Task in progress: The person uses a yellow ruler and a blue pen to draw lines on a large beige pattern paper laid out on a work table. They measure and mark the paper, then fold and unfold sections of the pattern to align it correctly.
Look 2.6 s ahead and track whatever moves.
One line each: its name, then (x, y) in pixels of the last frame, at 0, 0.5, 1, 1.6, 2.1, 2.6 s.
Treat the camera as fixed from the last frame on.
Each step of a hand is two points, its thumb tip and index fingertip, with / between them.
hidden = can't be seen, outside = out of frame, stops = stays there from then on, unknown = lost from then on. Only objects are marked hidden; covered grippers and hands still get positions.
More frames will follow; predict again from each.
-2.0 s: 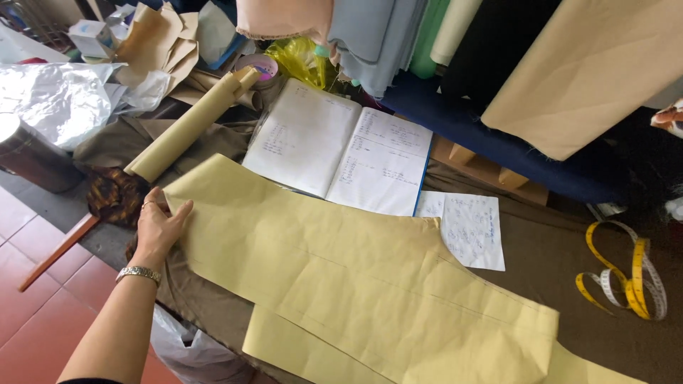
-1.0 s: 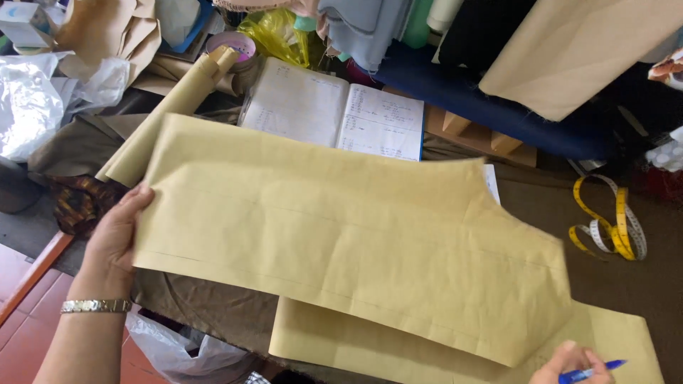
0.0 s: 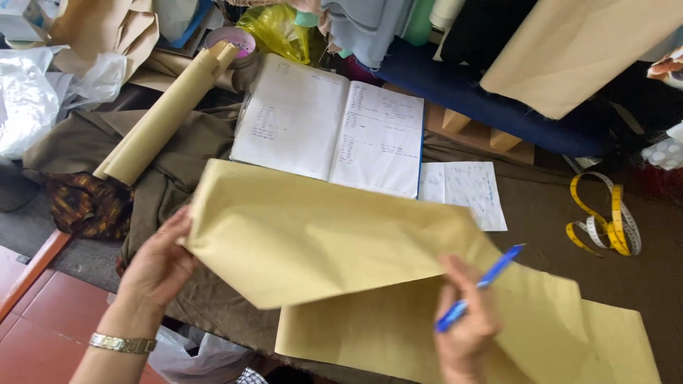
large beige trouser pattern paper with pointed curve: (368, 245) (463, 194) (477, 232) (469, 242) (348, 247) (302, 265)
blue pen: (479, 287) (670, 219) (641, 163) (657, 183) (516, 233) (445, 246)
left hand: (195, 222)/(199, 207) (265, 231)/(255, 202) (420, 159)/(385, 97) (392, 141)/(413, 107) (312, 144)/(288, 157) (294, 181)/(284, 191)
right hand: (461, 280)/(447, 263) (621, 194)/(614, 195) (562, 172)/(559, 162) (606, 188)/(584, 175) (480, 247)/(468, 225) (422, 259)/(404, 242)

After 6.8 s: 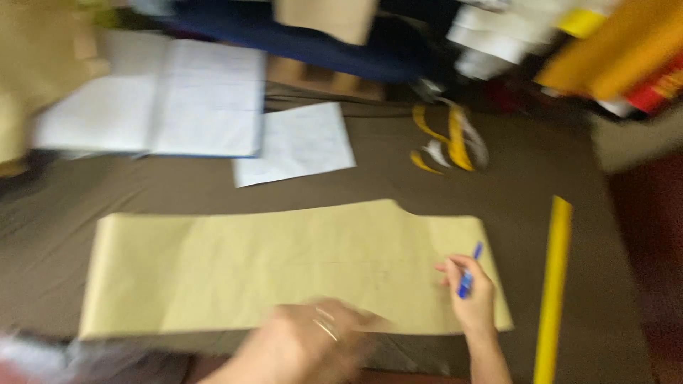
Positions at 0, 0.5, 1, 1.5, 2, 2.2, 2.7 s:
blue pen: (470, 271) (486, 213) (428, 142) stops
yellow ruler: (553, 293) (553, 293) (553, 293) (543, 299) (551, 294) (554, 263) (417, 179)
right hand: (450, 264)/(448, 260) (469, 225)/(474, 213) (476, 177)/(484, 160) (539, 274)/(558, 267) (552, 259)/(550, 262) (563, 236)/(560, 242) (476, 264)/(483, 258)

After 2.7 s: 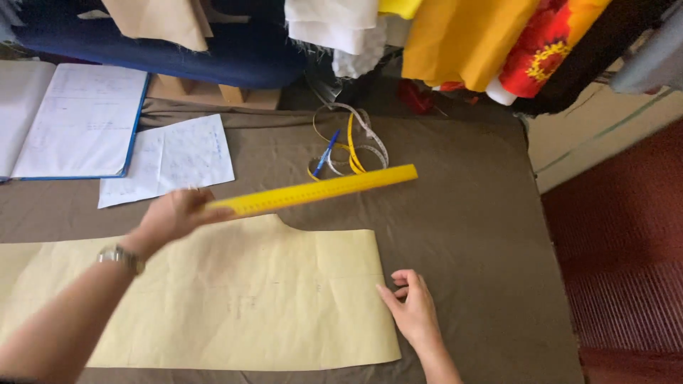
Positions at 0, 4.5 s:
flat beige trouser pattern paper with notes: (197, 299) (335, 303)
right hand: (381, 288)/(394, 280) outside

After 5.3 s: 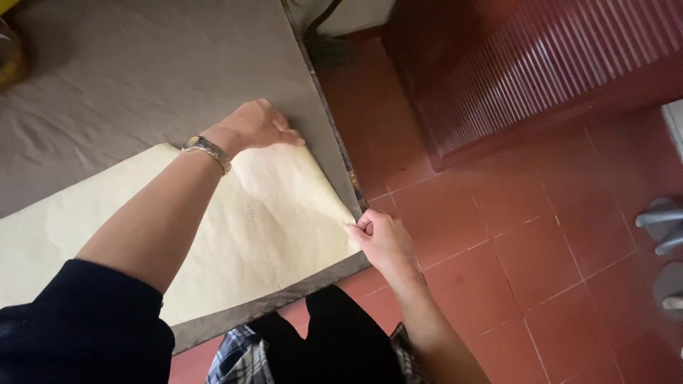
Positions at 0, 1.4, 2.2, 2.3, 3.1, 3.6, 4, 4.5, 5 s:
flat beige trouser pattern paper with notes: (187, 235) (140, 253) (133, 259) (133, 261) (134, 257) (134, 257) (134, 257) (132, 259) (103, 270)
left hand: (303, 142)/(286, 138) (341, 223)/(329, 178) (336, 223)/(329, 178) (335, 223)/(328, 178) (336, 222)/(329, 177) (341, 235)/(328, 177) (341, 236)/(327, 177) (340, 236)/(326, 178) (337, 234)/(321, 179)
right hand: (348, 230)/(358, 234) (350, 244)/(358, 243) (354, 242)/(363, 243) (354, 242)/(363, 243) (355, 237)/(365, 241) (356, 238)/(372, 238) (357, 237)/(377, 235) (356, 237)/(377, 237) (321, 191)/(314, 169)

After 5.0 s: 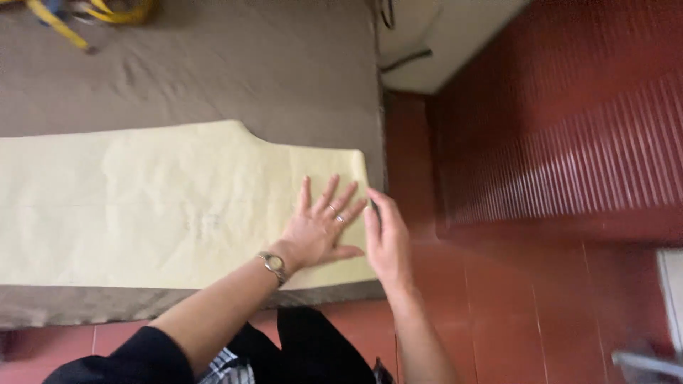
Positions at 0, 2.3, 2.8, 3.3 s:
flat beige trouser pattern paper with notes: (160, 208) outside outside (50, 200)
left hand: (363, 255)/(366, 201) outside outside outside

